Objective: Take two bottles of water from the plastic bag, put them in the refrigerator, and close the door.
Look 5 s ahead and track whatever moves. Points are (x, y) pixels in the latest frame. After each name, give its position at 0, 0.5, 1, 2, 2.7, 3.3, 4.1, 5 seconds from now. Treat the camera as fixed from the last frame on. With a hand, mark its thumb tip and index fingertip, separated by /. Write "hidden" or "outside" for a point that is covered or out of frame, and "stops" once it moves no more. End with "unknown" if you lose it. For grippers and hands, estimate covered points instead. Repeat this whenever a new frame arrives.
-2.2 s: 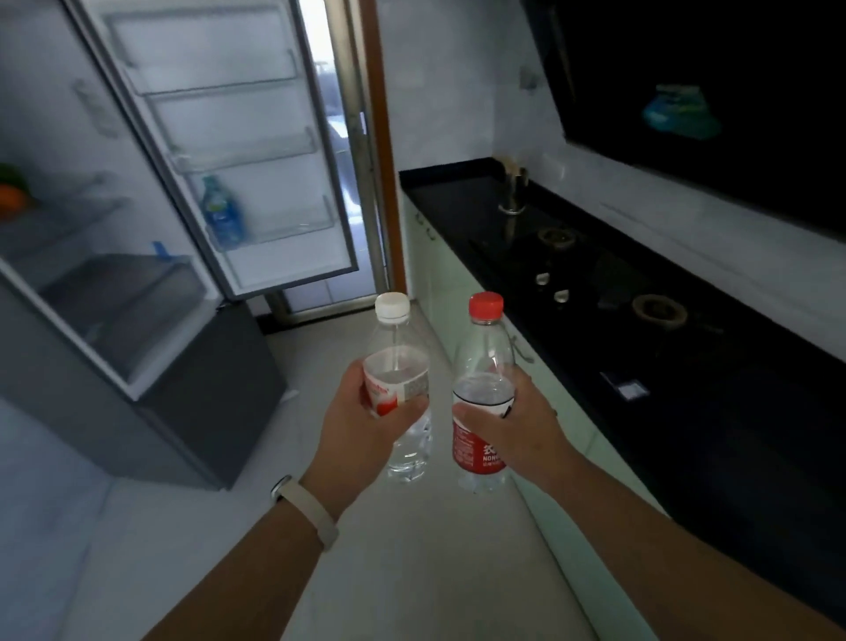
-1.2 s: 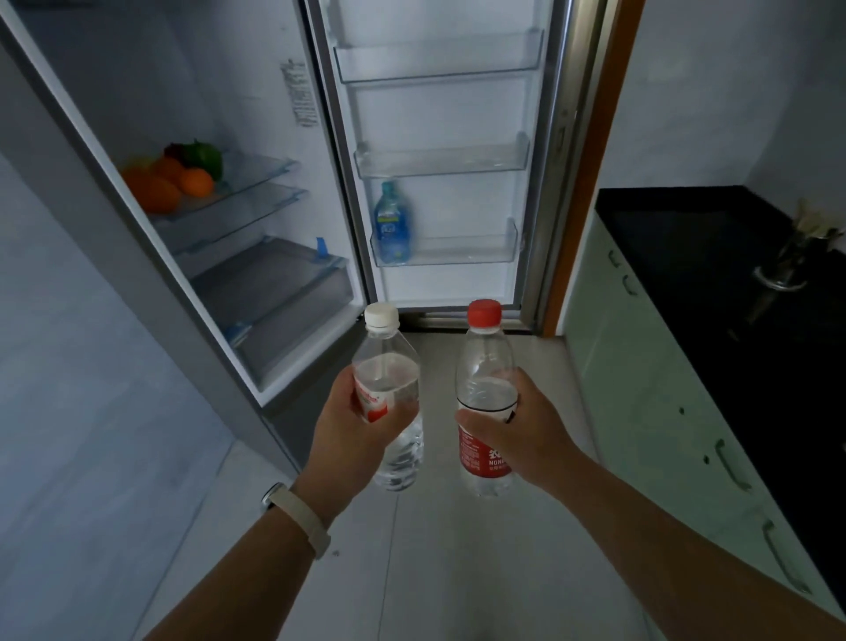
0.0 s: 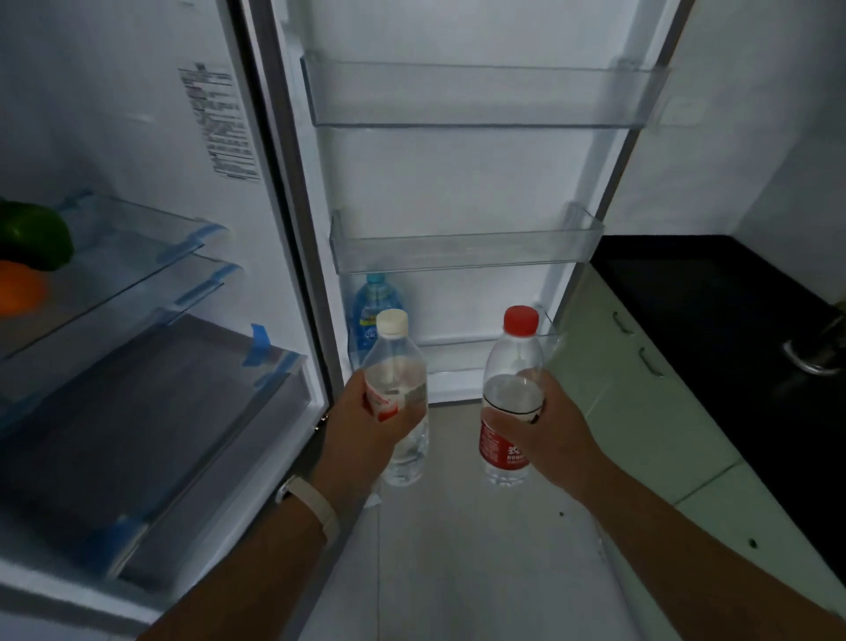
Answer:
white-capped water bottle: (397, 398) (435, 312) (438, 287) (437, 312) stops
red-capped water bottle: (512, 397) (515, 311) (508, 287) (480, 310) stops
left hand: (423, 404)/(401, 374) (460, 322)/(437, 294) (459, 303)/(433, 276) (455, 325)/(430, 297) (455, 322)/(432, 310) (451, 328)/(441, 299) (467, 364)/(470, 336) (678, 303)/(648, 279)
right hand: (484, 415)/(505, 385) (489, 330)/(511, 302) (476, 307)/(501, 276) (461, 329)/(475, 303) (468, 326)/(483, 300) (498, 317)/(501, 303) (525, 371)/(530, 352) (724, 323)/(703, 296)

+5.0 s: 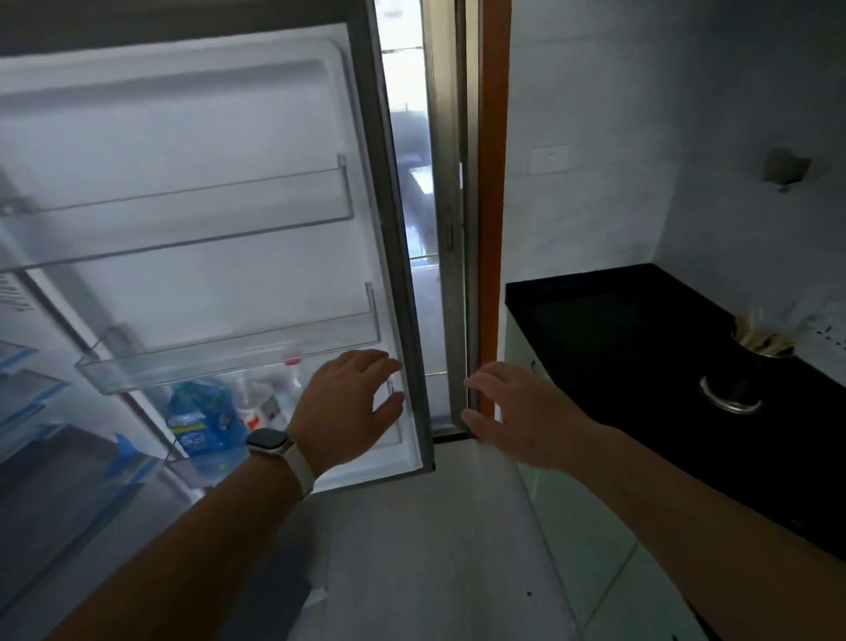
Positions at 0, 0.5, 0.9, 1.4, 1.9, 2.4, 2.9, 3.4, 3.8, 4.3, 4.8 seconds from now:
gray refrigerator door: (225, 284) (225, 284) (225, 284) (246, 276) (256, 309) (228, 340) (156, 401) (48, 396) outside outside outside
left hand: (404, 396)/(397, 365) (398, 349)/(386, 316) (397, 324)/(381, 289) (384, 336)/(376, 305) (364, 367)/(360, 333) (345, 426)/(301, 384) (289, 548)/(187, 509) (229, 566)/(55, 588) outside outside outside
right hand: (464, 410)/(464, 374) (447, 350)/(443, 316) (418, 282)/(416, 239) (388, 249)/(385, 197) (382, 269)/(376, 218) (349, 337)/(331, 288) (241, 485)/(181, 443) (39, 542)/outside outside outside outside

